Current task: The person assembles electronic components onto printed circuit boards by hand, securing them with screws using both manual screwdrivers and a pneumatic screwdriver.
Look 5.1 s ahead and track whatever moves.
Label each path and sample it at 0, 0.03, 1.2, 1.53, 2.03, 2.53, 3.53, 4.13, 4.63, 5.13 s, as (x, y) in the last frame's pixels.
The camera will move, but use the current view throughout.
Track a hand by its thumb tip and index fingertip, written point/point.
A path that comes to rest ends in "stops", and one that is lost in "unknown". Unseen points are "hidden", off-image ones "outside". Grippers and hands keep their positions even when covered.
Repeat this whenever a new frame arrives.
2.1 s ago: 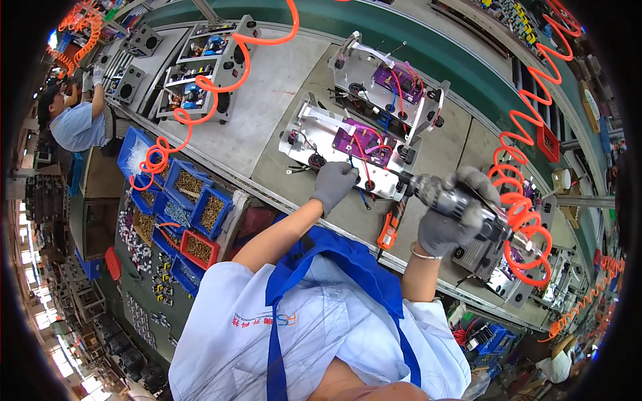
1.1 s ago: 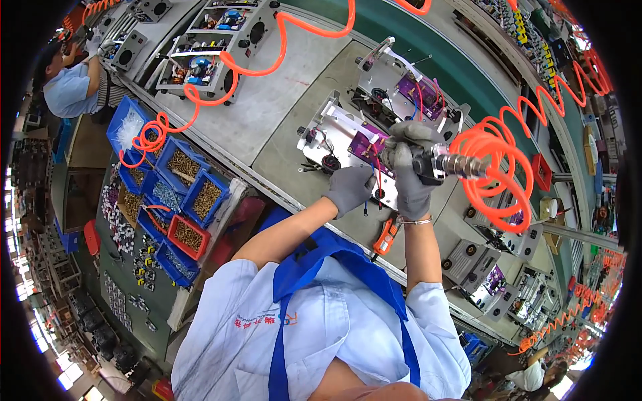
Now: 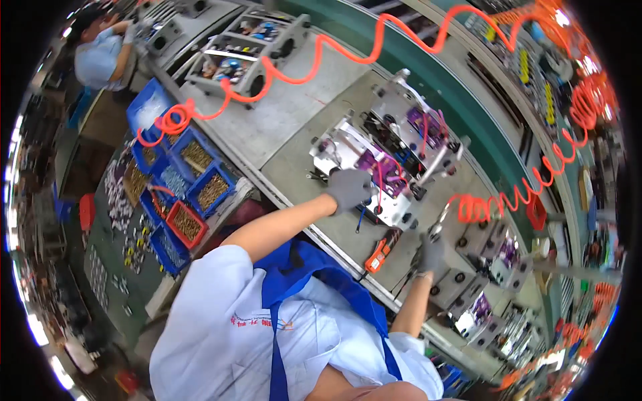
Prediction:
black and silver pneumatic screwdriver: (426, 251) (420, 249) (399, 256) stops
long purple circuit board with yellow transformer: hidden hidden hidden hidden (150, 227) (150, 227) (139, 235) (308, 177) (433, 118) (428, 135)
long purple circuit board with yellow transformer: hidden hidden hidden hidden (133, 255) (133, 255) (130, 252) (223, 204) (314, 213) (334, 200)
left hand: (370, 194)/(361, 187) (368, 197)/(361, 191) (225, 236)/(232, 230) (250, 220)/(257, 214) (178, 209)/(179, 198) (125, 217)/(121, 212) (128, 259)/(131, 250) (214, 205)/(229, 200) (304, 209)/(313, 211) (328, 200)/(339, 201)
right hand: (431, 229)/(436, 228) (421, 233)/(426, 232) (426, 142)/(443, 112) (436, 142)/(442, 123) (409, 133)/(430, 113) (147, 235)/(139, 223) (131, 241)/(128, 233) (303, 183)/(318, 176) (439, 115)/(434, 121) (431, 132)/(439, 141)

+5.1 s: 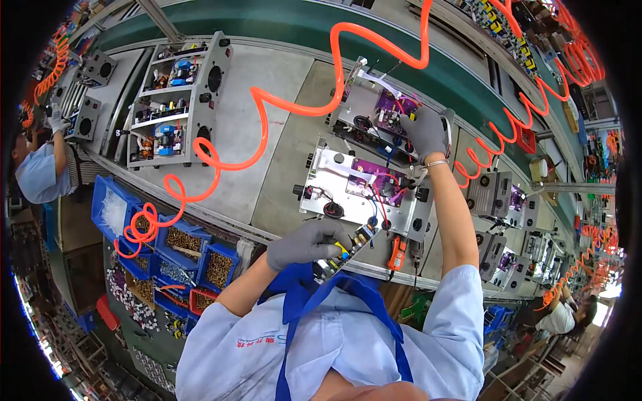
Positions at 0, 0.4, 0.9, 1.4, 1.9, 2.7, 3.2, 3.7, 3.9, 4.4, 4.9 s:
long purple circuit board with yellow transformer: (344, 252) (343, 246) (339, 244) (339, 246) (345, 234) (368, 261) (371, 218) (368, 203) (370, 206) (372, 213) (372, 213)
left hand: (337, 253)/(347, 247) (336, 248)/(346, 242) (332, 245)/(340, 238) (332, 247)/(341, 238) (339, 238)/(341, 207) (376, 203)/(380, 162) (374, 187)/(385, 140) (319, 180)/(316, 148) (313, 189)/(308, 157) (272, 225)/(250, 204) (223, 323)/(204, 322)
right hand: (405, 117)/(416, 122) (401, 120)/(413, 125) (401, 122)/(413, 125) (400, 124)/(412, 125) (373, 208)/(368, 178) (390, 273)/(388, 249) (389, 236)/(392, 215) (387, 221)/(392, 198) (388, 222)/(390, 200) (376, 249)/(372, 224) (319, 289)/(309, 268)

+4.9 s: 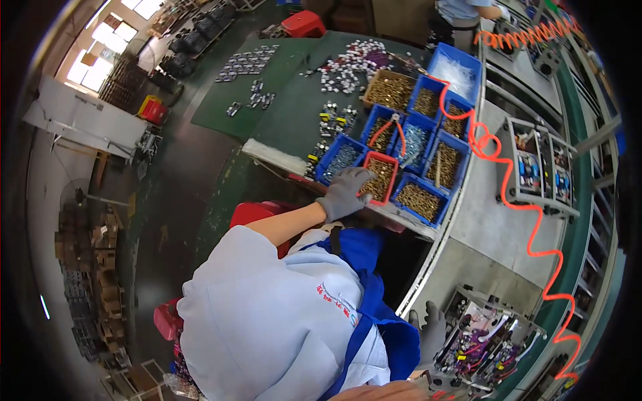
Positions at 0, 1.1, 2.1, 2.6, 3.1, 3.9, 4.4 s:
small purple circuit board with blue parts: (268, 100) (257, 94) (246, 91) (312, 73) (500, 310) (528, 342) (520, 335)
small purple circuit board with blue parts: (255, 100) hidden (240, 93) (293, 67) (504, 312) (541, 320) (537, 309)
left hand: (366, 195)/(370, 174) (272, 108)/(256, 94) (243, 106)/(251, 104) (302, 93)/(318, 93) (462, 282)/(467, 284) (509, 297)/(504, 300) (506, 292)/(503, 291)
right hand: (413, 313)/(430, 304) (282, 130)/(287, 119) (258, 103)/(263, 105) (336, 95)/(342, 93) (453, 295)/(476, 294) (509, 343)/(514, 342) (508, 339)/(514, 338)

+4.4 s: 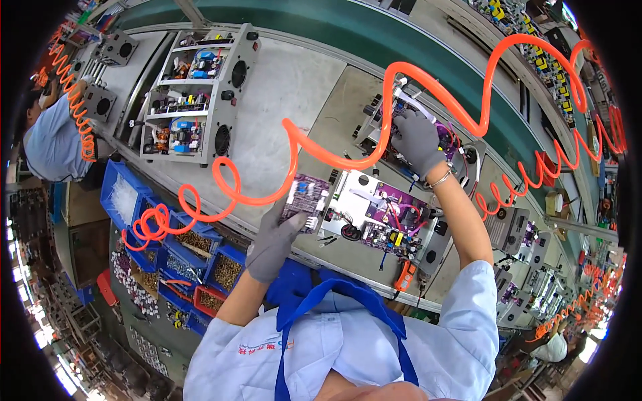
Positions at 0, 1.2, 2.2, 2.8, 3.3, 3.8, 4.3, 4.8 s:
small purple circuit board with blue parts: (306, 202) (368, 174) (366, 189) (355, 194) hidden hidden hidden (357, 196)
left hand: (299, 212)/(307, 198) (350, 207)/(372, 187) (325, 235)/(328, 222) (324, 240)/(331, 225) (330, 232)/(332, 217) (233, 277)/(209, 261) (161, 242)/(153, 235) (140, 226)/(139, 223)
right hand: (399, 138)/(401, 127) (425, 284)/(434, 277) (369, 217)/(368, 211) (357, 220)/(359, 214) (355, 216)/(353, 207) (379, 235)/(381, 219) (315, 312)/(319, 301) (403, 286)/(405, 270)

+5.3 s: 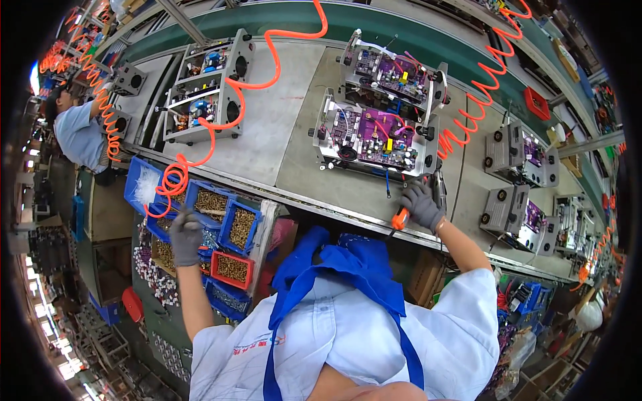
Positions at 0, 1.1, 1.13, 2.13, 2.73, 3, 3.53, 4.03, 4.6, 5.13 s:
orange electric screwdriver: (404, 212) (516, 149) (513, 141) (411, 38) (405, 35) (399, 33) (371, 26) (464, 55) (478, 138) (476, 137)
left hand: (181, 215)/(181, 207) (363, 146)/(379, 154) (361, 144)/(378, 152) (350, 146)/(346, 139) (350, 145)/(345, 138) (349, 144)/(345, 139) (349, 142)/(346, 138) (327, 148)/(337, 146) (327, 159)/(338, 164) (331, 157)/(342, 162)
right hand: (408, 208)/(403, 200) (563, 186)/(561, 120) (562, 178)/(558, 111) (395, 52)/(398, 29) (382, 49)/(385, 27) (373, 50)/(374, 27) (342, 50)/(349, 44) (476, 62)/(447, 19) (526, 171)/(507, 99) (524, 167)/(504, 100)

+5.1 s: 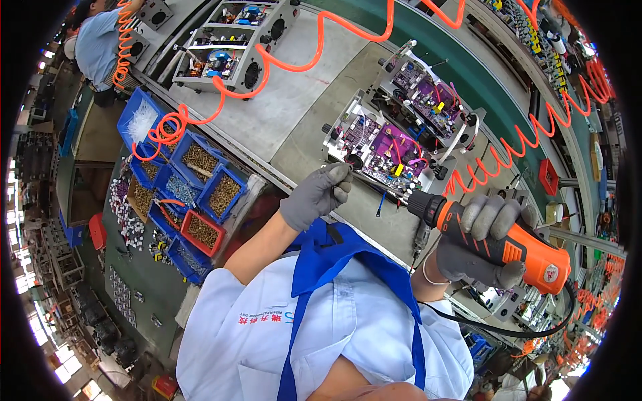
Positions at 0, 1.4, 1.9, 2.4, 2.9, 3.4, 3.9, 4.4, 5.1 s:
orange electric screwdriver: (497, 240) (464, 161) (446, 133) (453, 124) (493, 214) (494, 217) (495, 214) (497, 191) (437, 126)
left hand: (339, 163)/(348, 170) (344, 163)/(340, 145) (339, 166)/(338, 141) (328, 174)/(337, 170) (328, 157)/(336, 167) (323, 159)/(336, 166) (330, 159)/(343, 164) (360, 164)/(362, 151) (343, 176)/(338, 151)
right hand: (519, 274)/(536, 204) (457, 166)/(459, 112) (411, 136)/(411, 96) (429, 135)/(420, 85) (521, 252)/(528, 160) (520, 253)/(531, 166) (522, 254)/(531, 170) (527, 228)/(526, 145) (405, 122)/(405, 83)

